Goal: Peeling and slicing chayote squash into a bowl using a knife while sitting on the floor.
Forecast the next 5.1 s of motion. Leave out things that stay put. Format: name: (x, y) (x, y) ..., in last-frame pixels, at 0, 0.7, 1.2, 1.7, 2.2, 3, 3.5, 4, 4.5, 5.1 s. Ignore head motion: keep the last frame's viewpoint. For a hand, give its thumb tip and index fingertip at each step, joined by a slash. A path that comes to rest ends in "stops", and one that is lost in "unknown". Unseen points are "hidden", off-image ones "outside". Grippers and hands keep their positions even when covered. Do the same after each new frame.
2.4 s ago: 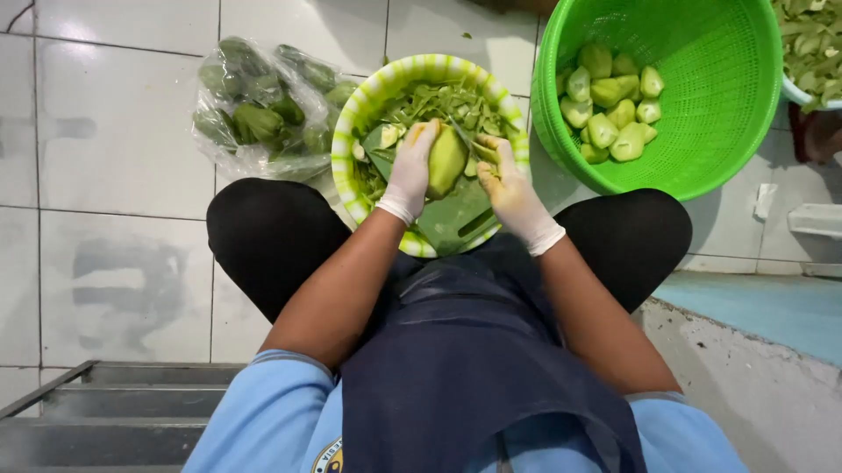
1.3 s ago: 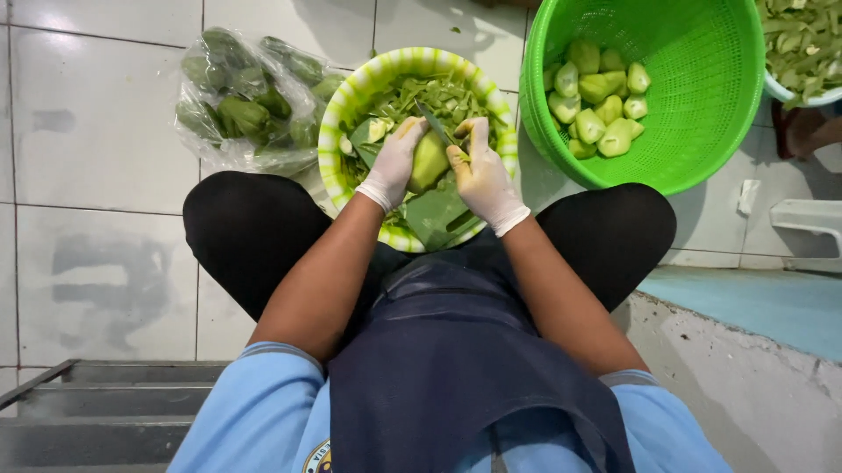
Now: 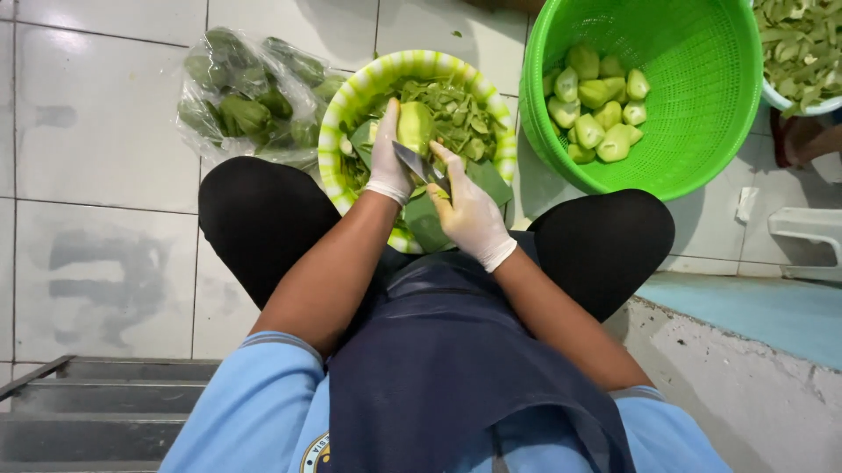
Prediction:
pale green chayote: (414, 129) (429, 138) (431, 156) (428, 145) (429, 150) (429, 148) (422, 130) (433, 131) (433, 148) (435, 151)
green-handled knife: (429, 175) (433, 157) (443, 142) (488, 207) (449, 157) (495, 202) (433, 174) (437, 165) (440, 148) (444, 140)
left hand: (392, 103)/(410, 111) (408, 108)/(412, 127) (422, 115)/(427, 126) (415, 111)/(420, 122) (414, 114)/(416, 129) (409, 114)/(427, 123) (398, 101)/(404, 116) (414, 104)/(413, 118) (426, 112)/(423, 120) (433, 122)/(434, 122)
right hand: (430, 189)/(433, 142) (434, 171)/(446, 152) (445, 151)/(455, 140) (475, 148)/(470, 152) (449, 169)/(450, 130) (477, 151)/(476, 130) (434, 190)/(433, 143) (440, 181)/(444, 145) (445, 165)/(451, 143) (447, 153)/(458, 130)

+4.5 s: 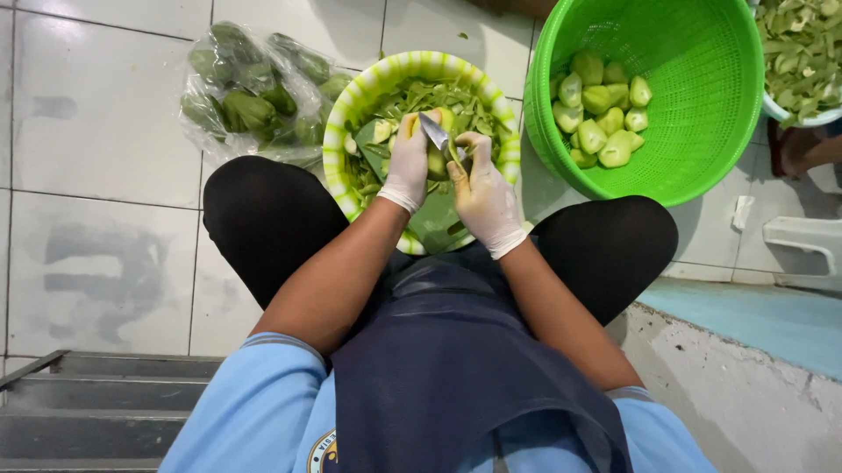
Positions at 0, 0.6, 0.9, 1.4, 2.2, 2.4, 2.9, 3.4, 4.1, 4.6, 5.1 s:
pale green chayote: (438, 147) (440, 150) (438, 148) (443, 141) (424, 127) (425, 127) (434, 133) (434, 138) (438, 164) (443, 168) (435, 152)
green-handled knife: (446, 147) (451, 140) (449, 143) (487, 190) (438, 175) (440, 173) (439, 164) (439, 160) (448, 147) (460, 147) (484, 192)
left hand: (432, 111)/(429, 119) (439, 121)/(440, 121) (429, 114)/(432, 117) (432, 106)/(437, 113) (395, 98)/(402, 113) (395, 99)/(401, 114) (406, 106)/(408, 123) (415, 111)/(413, 127) (441, 119)/(444, 125) (448, 132)/(455, 136) (425, 112)/(434, 126)
right hand: (451, 165)/(457, 143) (454, 153)/(465, 130) (455, 160)/(464, 128) (486, 141)/(477, 168) (443, 194)/(445, 146) (446, 193)/(447, 147) (444, 182)/(451, 152) (445, 179)/(448, 137) (451, 161)/(464, 138) (460, 163)/(469, 150) (480, 149)/(473, 177)

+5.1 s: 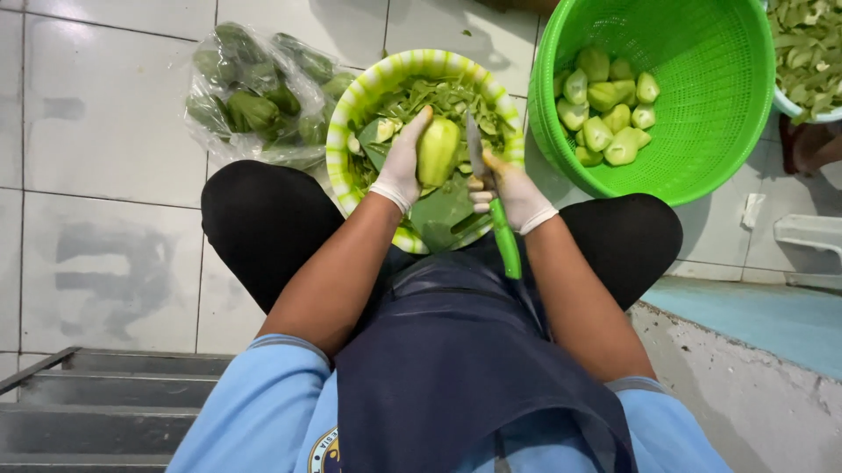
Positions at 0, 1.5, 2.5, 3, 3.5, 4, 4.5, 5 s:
pale green chayote: (438, 151) (440, 133) (455, 164) (455, 162) (460, 170) (457, 170) (473, 173) (455, 160)
green-handled knife: (488, 191) (447, 155) (483, 147) (478, 145) (483, 150) (482, 149) (513, 212) (509, 221)
left hand: (428, 111)/(438, 124) (424, 107)/(421, 122) (459, 126)/(457, 131) (460, 122)/(463, 128) (471, 134)/(467, 135) (466, 131)/(465, 137) (470, 135)/(479, 149) (437, 117)/(454, 134)
right hand: (484, 147)/(477, 175) (449, 171)/(454, 136) (484, 145)/(485, 141) (483, 155)/(485, 133) (484, 150)/(489, 144) (486, 153)/(488, 138) (501, 152)/(492, 175) (503, 170)/(494, 147)

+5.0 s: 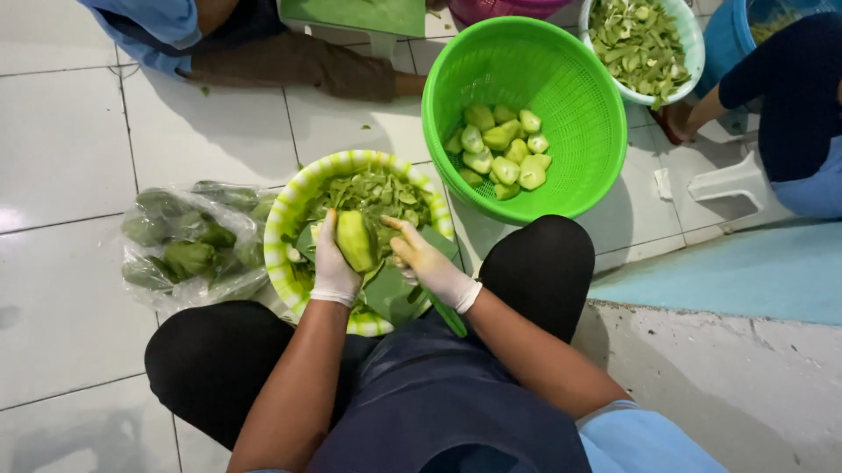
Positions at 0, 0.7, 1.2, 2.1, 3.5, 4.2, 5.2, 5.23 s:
pale green chayote: (357, 240) (359, 241) (346, 230) (335, 224) (348, 229) (357, 245) (348, 233) (347, 233)
green-handled knife: (418, 279) (392, 253) (419, 281) (348, 262) (344, 257) (354, 225) (340, 231) (340, 231)
left hand: (327, 210)/(348, 219) (336, 210)/(359, 215) (314, 205)/(331, 214) (307, 205)/(326, 213) (326, 209)/(331, 225) (343, 215)/(347, 214) (328, 215)/(333, 207) (329, 216)/(334, 206)
right hand: (395, 238)/(384, 220) (377, 247)/(369, 217) (396, 236)/(381, 221) (356, 281)/(344, 242) (349, 268)/(352, 243) (364, 240)/(364, 217) (347, 246)/(352, 219) (347, 244)/(353, 219)

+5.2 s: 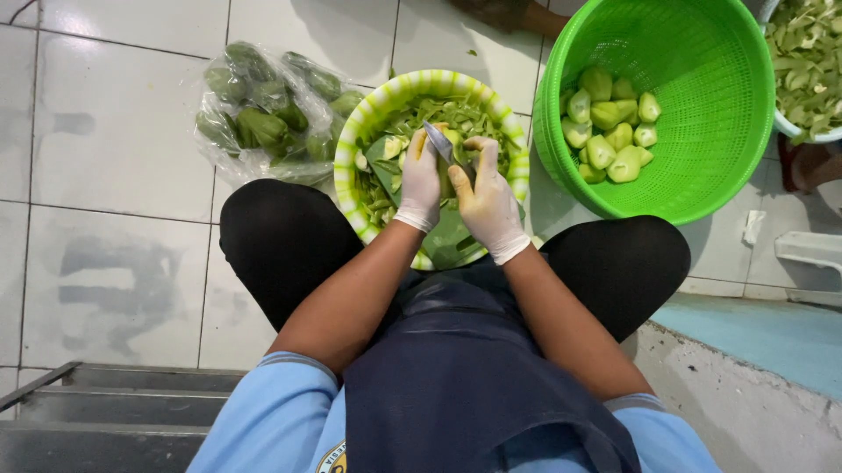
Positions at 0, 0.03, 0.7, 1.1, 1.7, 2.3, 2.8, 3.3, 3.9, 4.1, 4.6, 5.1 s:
pale green chayote: (447, 160) (448, 160) (453, 163) (451, 171) (451, 177) (462, 180) (436, 146) (430, 144) (439, 152) (441, 156) (444, 165) (444, 174)
green-handled knife: (450, 154) (450, 154) (481, 164) (474, 168) (470, 152) (516, 216) (454, 184) (441, 187) (445, 182) (447, 175) (454, 160) (461, 156)
left hand: (435, 134)/(443, 128) (436, 135)/(445, 127) (440, 124)/(446, 142) (449, 132)/(450, 148) (458, 135)/(457, 149) (464, 144)/(468, 157) (418, 114)/(434, 127) (411, 115)/(429, 126) (423, 126)/(437, 135) (427, 131)/(441, 138) (435, 131)/(448, 138) (447, 132)/(445, 146)
right hand: (453, 172)/(466, 146) (453, 170)/(467, 146) (484, 179)/(486, 142) (474, 184)/(476, 151) (476, 163)/(481, 151) (515, 151)/(515, 153) (454, 192)/(455, 147) (443, 204)/(444, 158) (447, 196)/(453, 157) (451, 194)/(455, 160) (457, 173)/(470, 148) (464, 167)/(471, 155)

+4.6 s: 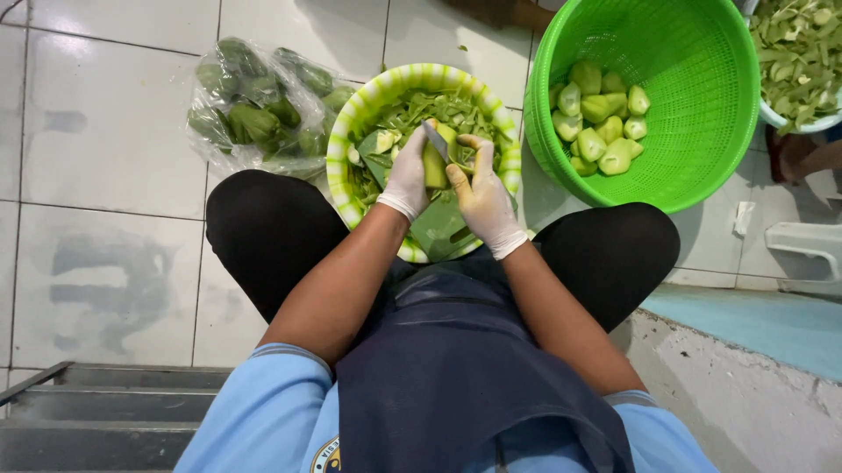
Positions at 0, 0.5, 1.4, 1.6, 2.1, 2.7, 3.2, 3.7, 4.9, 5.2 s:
pale green chayote: (437, 159) (437, 167) (429, 148) (431, 151) (426, 149) (424, 143) (437, 160) (427, 153) (435, 150) (436, 162)
green-handled knife: (446, 152) (453, 149) (442, 175) (439, 169) (480, 197) (438, 186) (465, 152) (447, 175) (458, 160) (456, 153)
left hand: (427, 125)/(440, 132) (439, 125)/(437, 139) (415, 118)/(431, 130) (420, 123)/(432, 134) (416, 116)/(426, 125) (406, 113)/(419, 121) (426, 125)/(436, 133) (413, 121)/(429, 124) (420, 117)/(425, 130) (431, 121)/(428, 134)
right hand: (449, 165)/(461, 140) (456, 160)/(463, 148) (444, 189)/(445, 149) (441, 185)/(442, 152) (471, 174)/(464, 150) (444, 205)/(442, 160) (468, 164)/(470, 140) (451, 189)/(449, 147) (468, 181)/(469, 135) (460, 167)/(465, 141)

